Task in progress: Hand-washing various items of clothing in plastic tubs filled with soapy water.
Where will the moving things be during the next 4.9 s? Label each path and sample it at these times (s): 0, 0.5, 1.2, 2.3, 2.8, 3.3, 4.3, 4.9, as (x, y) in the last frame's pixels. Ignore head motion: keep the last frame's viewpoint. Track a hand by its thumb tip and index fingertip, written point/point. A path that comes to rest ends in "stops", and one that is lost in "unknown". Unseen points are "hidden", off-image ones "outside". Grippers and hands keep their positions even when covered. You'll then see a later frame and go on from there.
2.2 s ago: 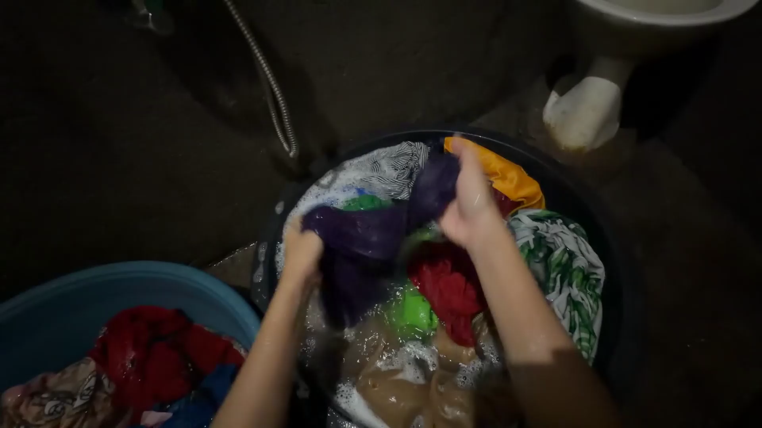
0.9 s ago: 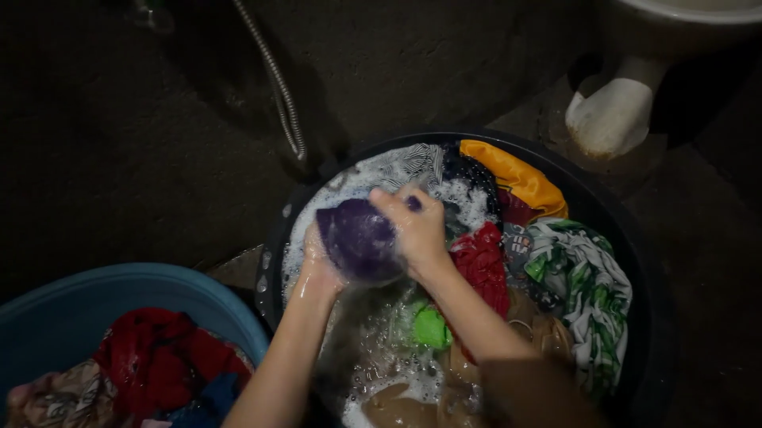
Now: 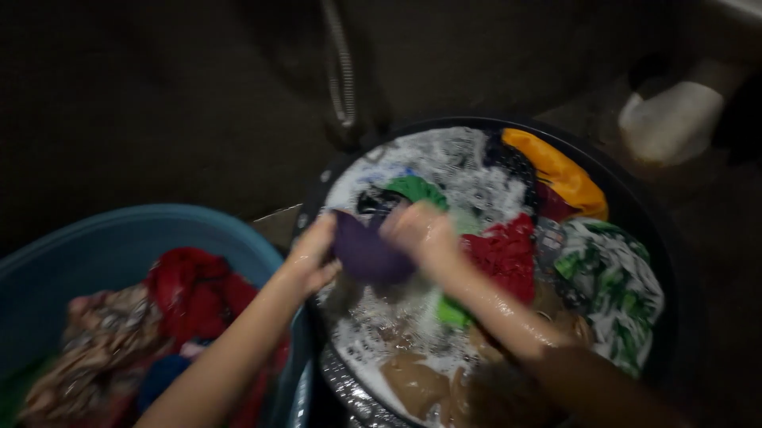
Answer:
purple garment: (371, 247) (103, 344) (174, 376) (108, 412) (210, 364) outside (198, 231) (286, 240)
left hand: (339, 217)/(350, 217) outside (199, 363)/(195, 340) (133, 294)/(158, 280) (245, 367)/(237, 335) (180, 379)/(176, 327) (181, 176)/(278, 159) (293, 154)/(331, 158)
right hand: (394, 234)/(396, 233) (226, 229)/(268, 224) (226, 371)/(220, 327) (137, 303)/(146, 298) (236, 354)/(247, 306) outside (347, 132)/(301, 136) (356, 138)/(363, 160)

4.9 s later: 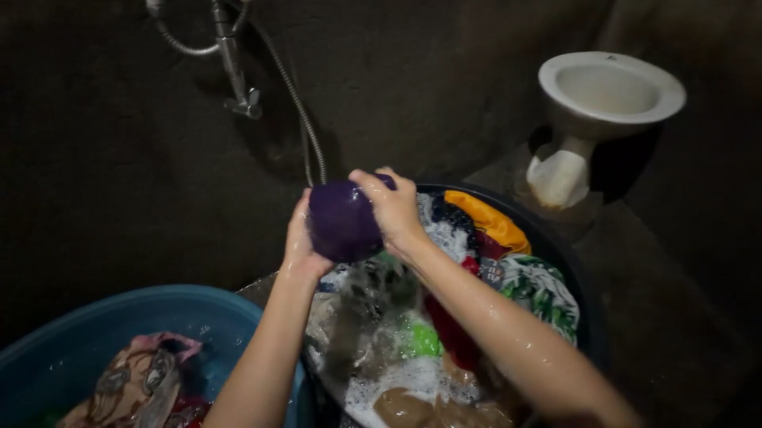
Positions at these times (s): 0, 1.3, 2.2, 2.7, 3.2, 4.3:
purple garment: (345, 220) (208, 291) (156, 411) stops
beige garment with blue stripes: (324, 315) hidden (328, 288) (357, 296) (363, 242) (354, 298)
left hand: (309, 190)/(334, 190) (153, 259)/(178, 262) (353, 306)/(342, 287) (344, 290)/(335, 263) (323, 266)/(328, 267) (369, 292)/(369, 290)
right hand: (356, 173)/(361, 187) (271, 269)/(271, 264) (343, 294)/(331, 280) (350, 267)/(348, 270) (382, 160)/(382, 164) (374, 279)/(381, 280)

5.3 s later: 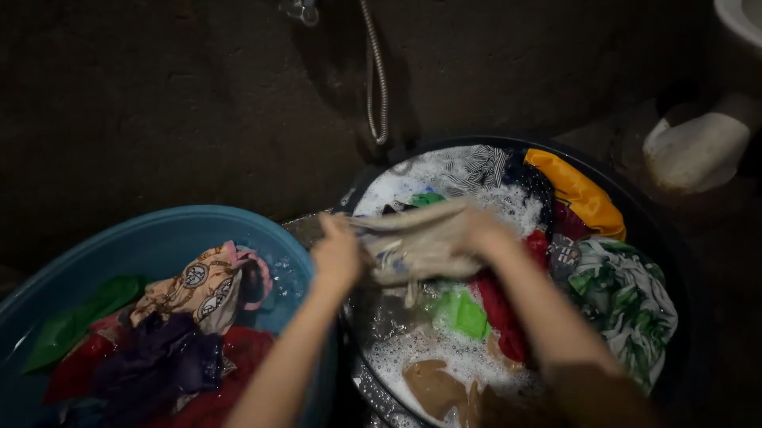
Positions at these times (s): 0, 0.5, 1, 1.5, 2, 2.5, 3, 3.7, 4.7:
beige garment with blue stripes: (411, 244) (396, 279) (401, 256) (424, 223) (413, 242) (439, 237) (447, 246) (416, 242) (416, 190)
left hand: (354, 251)/(336, 214) (369, 310)/(367, 302) (421, 231)/(437, 197) (406, 220)/(412, 208) (349, 208)/(342, 186) (419, 304)/(431, 277) (400, 281)/(399, 276) (358, 251)/(375, 229) (418, 190)/(388, 119)
right hand: (453, 254)/(471, 212) (420, 291)/(424, 266) (365, 240)/(366, 227) (383, 214)/(382, 197) (439, 217)/(420, 223) (434, 185)/(417, 189) (451, 209)/(422, 216) (460, 204)/(446, 215) (395, 154)/(389, 152)

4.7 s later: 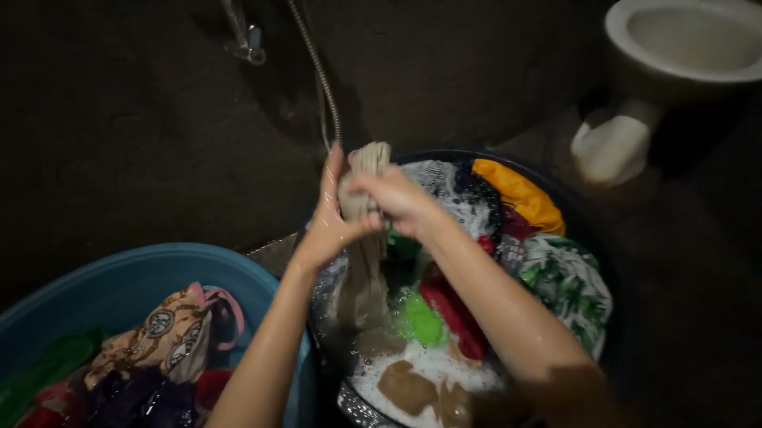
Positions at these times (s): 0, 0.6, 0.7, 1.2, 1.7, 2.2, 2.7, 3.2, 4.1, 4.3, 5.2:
beige garment with blue stripes: (363, 232) (383, 231) (384, 216) (379, 227) (372, 235) (356, 245) (170, 407) (170, 407) (170, 407) hidden hidden
green garment with yellow and red print: (402, 244) (402, 244) (402, 244) (402, 244) (402, 244) (402, 244) (402, 244) (399, 212) (405, 221) (413, 193) (399, 245)
left hand: (378, 219)/(338, 150) (369, 219)/(371, 198) (350, 209)/(358, 184) (330, 177)/(362, 188) (381, 202)/(387, 200) (336, 206)/(347, 214) (214, 282)/(187, 267) (381, 263)/(381, 238) (386, 236)/(378, 226) (372, 202)/(375, 193) (366, 206)/(362, 193)
right hand: (351, 184)/(346, 181) (395, 217)/(370, 223) (393, 195)/(368, 196) (383, 177)/(367, 189) (356, 235)/(367, 239) (361, 204)/(356, 216) (271, 259)/(268, 262) (381, 258)/(383, 245) (420, 200)/(418, 199) (457, 164)/(445, 173) (413, 234)/(409, 214)

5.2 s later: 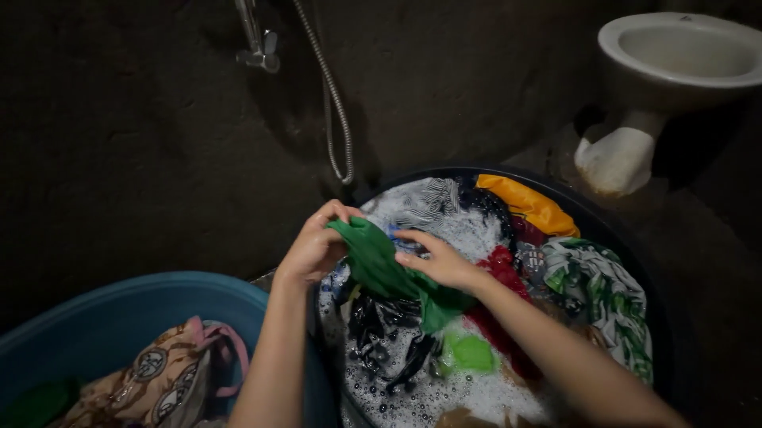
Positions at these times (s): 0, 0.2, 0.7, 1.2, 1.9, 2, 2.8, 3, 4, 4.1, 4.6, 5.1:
green garment with yellow and red print: (391, 271) (393, 259) (369, 258) (366, 258) (341, 228) (352, 223) (365, 256) (370, 235) (376, 264) (371, 257) (369, 256) (357, 252)
left hand: (348, 233)/(344, 220) (341, 228)/(340, 218) (353, 227)/(351, 205) (331, 223)/(326, 212) (343, 242)/(347, 227) (326, 246)/(318, 240) (356, 226)/(357, 218) (333, 228)/(331, 213) (343, 233)/(352, 229) (354, 263)/(360, 248) (350, 246)/(350, 245) (354, 221)/(357, 204)
right hand: (396, 260)/(391, 240) (404, 233)/(402, 231) (382, 213)/(382, 221) (376, 226)/(376, 227) (343, 141)/(336, 146) (379, 111)/(370, 121) (361, 172)/(369, 170) (383, 141)/(374, 157) (413, 213)/(404, 212) (414, 206)/(400, 211) (403, 198)/(382, 202) (373, 184)/(367, 197)

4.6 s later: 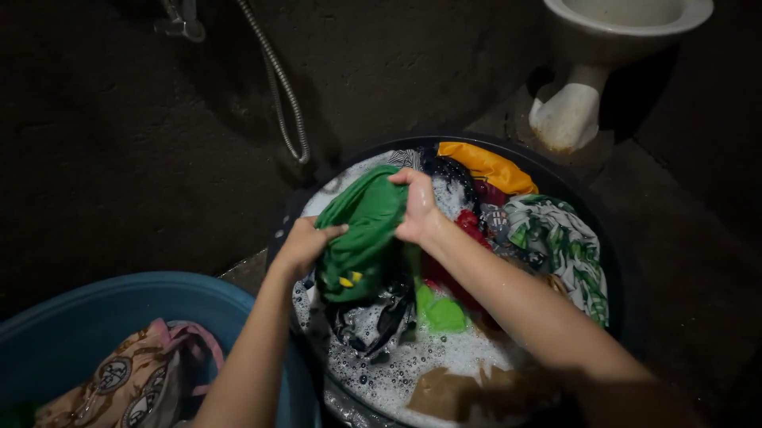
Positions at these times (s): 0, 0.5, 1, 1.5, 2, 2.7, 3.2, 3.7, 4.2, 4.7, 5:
green garment with yellow and red print: (361, 234) (347, 230) (357, 236) (363, 231) (327, 230) (335, 233) (362, 248) (363, 251) (380, 210) (384, 227) (380, 237)
left hand: (338, 229)/(338, 229) (341, 201)/(341, 184) (324, 196)/(331, 180) (329, 206)/(332, 202) (269, 185)/(286, 179) (287, 177)/(320, 174) (335, 236)/(299, 225) (368, 279)/(342, 260) (389, 245)/(378, 221) (338, 224)/(362, 230) (352, 197)/(337, 200)
right hand: (387, 173)/(367, 180) (355, 163)/(351, 177) (350, 205)/(355, 175) (371, 146)/(379, 136) (386, 266)/(380, 264) (339, 245)/(328, 245) (397, 248)/(400, 245) (374, 283)/(378, 272) (375, 149)/(377, 149) (337, 223)/(354, 231) (414, 146)/(423, 154)

